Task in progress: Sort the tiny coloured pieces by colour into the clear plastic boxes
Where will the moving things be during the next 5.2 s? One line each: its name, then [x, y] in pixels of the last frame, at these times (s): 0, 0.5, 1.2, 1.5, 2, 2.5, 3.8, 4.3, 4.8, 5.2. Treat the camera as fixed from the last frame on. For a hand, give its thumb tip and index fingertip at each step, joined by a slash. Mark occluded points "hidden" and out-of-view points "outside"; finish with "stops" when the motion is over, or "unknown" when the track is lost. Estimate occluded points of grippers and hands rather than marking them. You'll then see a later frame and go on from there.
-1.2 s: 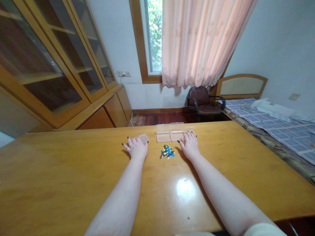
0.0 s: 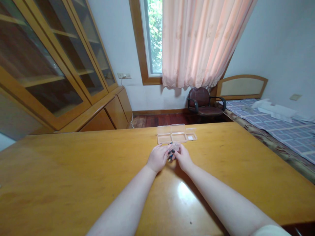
clear plastic box with hinged lid: [171, 149] [171, 152] [165, 153] [165, 151] [164, 148] [146, 142] [149, 137] stops
left hand: [168, 152]/[173, 146] [168, 151]/[172, 149] [154, 139]/[156, 141] [153, 139]/[155, 137] [159, 142]/[159, 141] [139, 142]/[138, 138] [159, 147]/[155, 138] [160, 146]/[158, 138] [169, 151]/[169, 141] [168, 151]/[168, 140]
right hand: [172, 149]/[173, 148] [172, 148]/[175, 151] [174, 150]/[170, 145] [174, 146]/[171, 145] [173, 147]/[171, 144] [175, 145]/[174, 143] [171, 150]/[171, 141] [169, 149]/[172, 140] [162, 138]/[161, 128] [158, 132]/[161, 124]

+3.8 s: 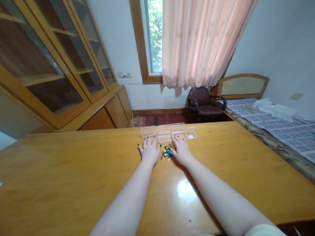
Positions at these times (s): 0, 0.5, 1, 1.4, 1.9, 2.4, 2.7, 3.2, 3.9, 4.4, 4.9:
left hand: [160, 146]/[155, 137] [160, 144]/[159, 137] [169, 150]/[169, 140] [168, 150]/[168, 139] [168, 150]/[168, 141] [163, 147]/[160, 139] [163, 146]/[160, 138] [163, 147]/[161, 138] [164, 147]/[162, 139] [164, 147]/[162, 139] [162, 145]/[162, 139]
right hand: [171, 148]/[171, 140] [169, 148]/[172, 139] [162, 137]/[162, 127] [158, 132]/[161, 124] [167, 133]/[168, 124] [174, 148]/[175, 138] [173, 147]/[176, 137] [173, 148]/[175, 138] [172, 147]/[174, 138] [183, 140]/[187, 135] [183, 138]/[186, 134]

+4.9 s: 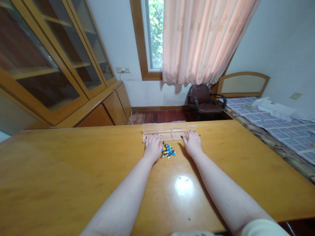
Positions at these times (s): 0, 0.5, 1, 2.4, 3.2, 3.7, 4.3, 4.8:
left hand: [161, 143]/[162, 137] [156, 150]/[156, 155] [161, 157]/[162, 152] [162, 157]/[162, 151] [164, 158]/[167, 156] [167, 161]/[167, 160] [151, 151]/[148, 154] [157, 158]/[152, 150]
right hand: [183, 136]/[186, 133] [175, 154]/[175, 151] [173, 156]/[171, 149] [172, 157]/[170, 154] [172, 157]/[170, 156] [170, 157]/[169, 159] [174, 155]/[172, 157] [173, 155]/[172, 158]

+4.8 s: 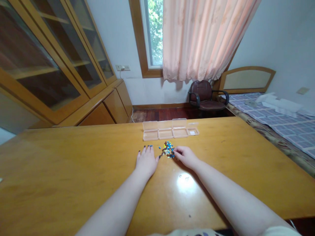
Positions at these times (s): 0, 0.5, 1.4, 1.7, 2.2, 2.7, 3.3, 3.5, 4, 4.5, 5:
tiny blue piece: [159, 147] [159, 147] [159, 147] [159, 147] [159, 147] [159, 148] [149, 145] stops
left hand: [157, 156]/[153, 147] [153, 146]/[149, 147] [150, 144]/[149, 146] [143, 144]/[142, 147] [149, 151]/[147, 148] [158, 157]/[159, 149] [148, 147]/[150, 147] [148, 147]/[149, 147] [152, 148]/[152, 147] [153, 151]/[154, 145] [164, 160]/[168, 154]

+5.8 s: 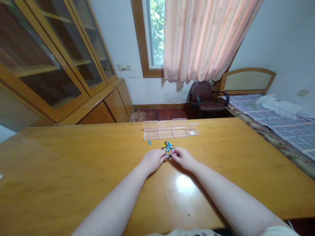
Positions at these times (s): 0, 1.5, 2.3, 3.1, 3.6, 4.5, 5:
tiny blue piece: [168, 155] [144, 146] hidden [145, 145] [146, 144] [149, 144] [149, 144]
tiny blue piece: hidden [171, 154] [152, 148] stops
left hand: [166, 157]/[165, 158] [170, 158]/[170, 152] [152, 148]/[152, 148] [144, 145]/[144, 145] [153, 151]/[150, 145] [169, 174]/[173, 170] [157, 158]/[157, 152]
right hand: [171, 156]/[171, 157] [172, 153]/[172, 155] [178, 151]/[178, 152] [178, 153]/[177, 153] [178, 154]/[179, 154] [175, 157]/[171, 155] [173, 158]/[169, 156]

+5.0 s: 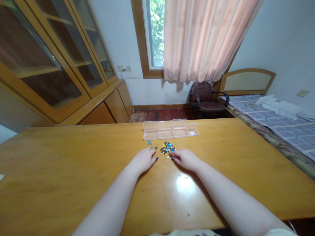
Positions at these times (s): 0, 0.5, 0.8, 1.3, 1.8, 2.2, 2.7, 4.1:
tiny blue piece: [171, 158] [171, 158] [171, 158] [171, 158] [172, 160] [171, 161] [152, 144] [152, 144]
left hand: [157, 158]/[157, 152] [157, 153]/[158, 147] [162, 156]/[164, 148] [167, 160]/[170, 159] [166, 161]/[169, 160] [168, 164]/[170, 164] [167, 160]/[171, 159] [168, 163]/[171, 153]
right hand: [173, 158]/[169, 156] [173, 159]/[170, 158] [174, 160]/[173, 160] [176, 158]/[172, 159] [175, 161]/[173, 161] [174, 160]/[171, 160] [175, 155]/[171, 155] [177, 154]/[175, 154]

